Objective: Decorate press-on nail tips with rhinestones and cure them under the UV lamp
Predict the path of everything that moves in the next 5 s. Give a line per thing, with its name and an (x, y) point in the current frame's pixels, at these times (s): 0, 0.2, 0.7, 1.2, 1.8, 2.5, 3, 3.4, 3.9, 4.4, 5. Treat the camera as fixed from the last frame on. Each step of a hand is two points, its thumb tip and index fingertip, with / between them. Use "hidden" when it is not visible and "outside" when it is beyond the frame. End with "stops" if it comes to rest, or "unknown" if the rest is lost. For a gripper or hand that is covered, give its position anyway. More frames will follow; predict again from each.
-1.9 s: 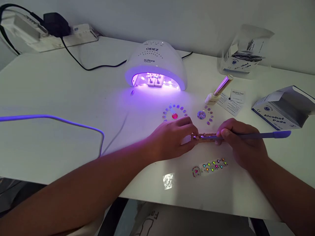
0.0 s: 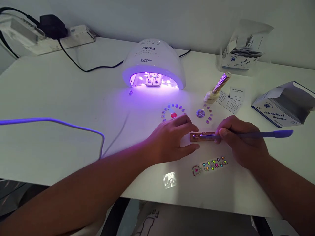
purple tweezers: (247, 135) (247, 135) (247, 136) (251, 155) (235, 177) (226, 179) (227, 178) (228, 179) (229, 181) (248, 148) (267, 115)
left hand: (196, 144)/(196, 132) (195, 140)/(196, 135) (195, 138)/(197, 136) (195, 138)/(197, 135) (195, 138)/(197, 135) (194, 138)/(197, 135) (195, 138)/(197, 135) (196, 138)/(197, 135) (195, 139)/(197, 135) (182, 128)/(177, 104) (183, 127)/(179, 101)
right hand: (216, 131)/(219, 142) (216, 130)/(220, 143) (217, 131)/(221, 143) (216, 142)/(218, 149) (209, 153)/(215, 161) (204, 158)/(210, 163) (203, 159)/(211, 163) (205, 160)/(213, 163) (206, 161)/(213, 164) unknown

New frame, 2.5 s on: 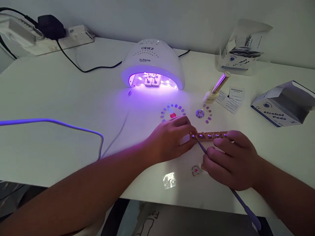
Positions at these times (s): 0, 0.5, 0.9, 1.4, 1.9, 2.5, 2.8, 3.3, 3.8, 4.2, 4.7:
purple tweezers: (225, 180) (226, 179) (228, 179) (229, 181) (248, 148) (266, 114) (262, 114) (263, 116) (264, 116) (264, 114) (261, 114)
left hand: (194, 139)/(197, 135) (195, 138)/(197, 135) (195, 139)/(196, 135) (195, 139)/(196, 135) (182, 128)/(176, 104) (183, 127)/(179, 101) (182, 127)/(181, 102) (182, 127)/(180, 103) (184, 127)/(182, 109) (165, 107)/(163, 98) (159, 90)/(145, 89)

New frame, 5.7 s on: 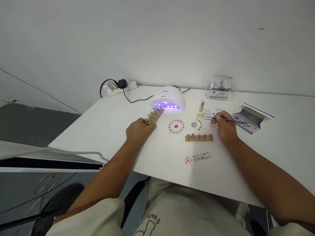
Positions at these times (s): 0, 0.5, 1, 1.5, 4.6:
purple tweezers: (227, 121) (230, 125) (235, 167) (204, 181) (263, 183)
double wooden holder with two rows of nail tips: (155, 116) (152, 148) (158, 163) (150, 158) hidden
strip of multicolored rhinestones: (198, 157) (198, 157) (198, 157) (201, 156) (203, 148)
left hand: (154, 125)/(147, 124) (145, 160)/(139, 155) (143, 171)/(146, 161) (137, 167)/(138, 157) (175, 122)/(178, 120)
right hand: (217, 117)/(216, 119) (217, 120)/(217, 123) (223, 157)/(215, 157) (200, 179)/(198, 179) (260, 188)/(251, 181)

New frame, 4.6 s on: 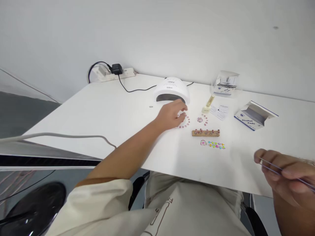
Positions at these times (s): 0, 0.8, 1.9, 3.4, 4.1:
purple tweezers: (290, 176) (244, 126) (240, 129) (231, 147) (247, 121)
clear rhinestone sheet with ring of gems and large magenta gem: (184, 120) (183, 120) (184, 120) (207, 120) (205, 121)
left hand: (185, 116)/(187, 115) (183, 126)/(182, 119) (187, 125)/(188, 114) (204, 129)/(210, 123) (201, 130)/(204, 117)
right hand: (285, 181)/(277, 174) (230, 125)/(226, 124) (227, 129)/(224, 129) (217, 150)/(210, 148) (244, 116)/(237, 118)

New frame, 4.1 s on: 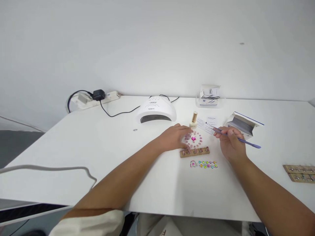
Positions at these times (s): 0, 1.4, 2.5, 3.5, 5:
purple tweezers: (233, 136) (223, 141) (224, 167) (223, 162) (221, 157)
clear rhinestone sheet with ring of gems and large magenta gem: (193, 138) (195, 134) (192, 159) (190, 161) (190, 161)
left hand: (190, 149)/(193, 132) (186, 132)/(187, 118) (190, 155)/(192, 152) (190, 157)/(193, 156) (190, 158)/(194, 155)
right hand: (229, 131)/(223, 134) (216, 138)/(210, 141) (216, 171)/(204, 170) (218, 167)/(205, 169) (220, 160)/(208, 167)

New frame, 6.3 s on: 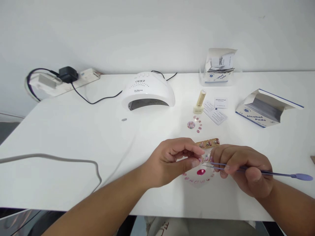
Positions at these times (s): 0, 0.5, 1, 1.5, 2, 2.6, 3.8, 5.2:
purple tweezers: (257, 171) (255, 170) (253, 166) (251, 166) (255, 159) (242, 152) (232, 146) (231, 145)
clear rhinestone sheet with ring of gems and large magenta gem: (201, 171) (201, 172) (201, 164) (201, 163) (171, 126) stops
left hand: (201, 163)/(203, 158) (199, 161)/(203, 158) (196, 163)/(205, 144) (195, 161)/(205, 146) (171, 126)/(169, 111) (197, 155)/(188, 145) (193, 149)/(192, 148) (195, 149)/(191, 148)
right hand: (258, 178)/(228, 180) (256, 173)/(226, 173) (254, 164)/(232, 170) (250, 165)/(230, 174) (253, 149)/(239, 160) (223, 146)/(223, 156) (216, 139)/(218, 153) (215, 138)/(218, 152)

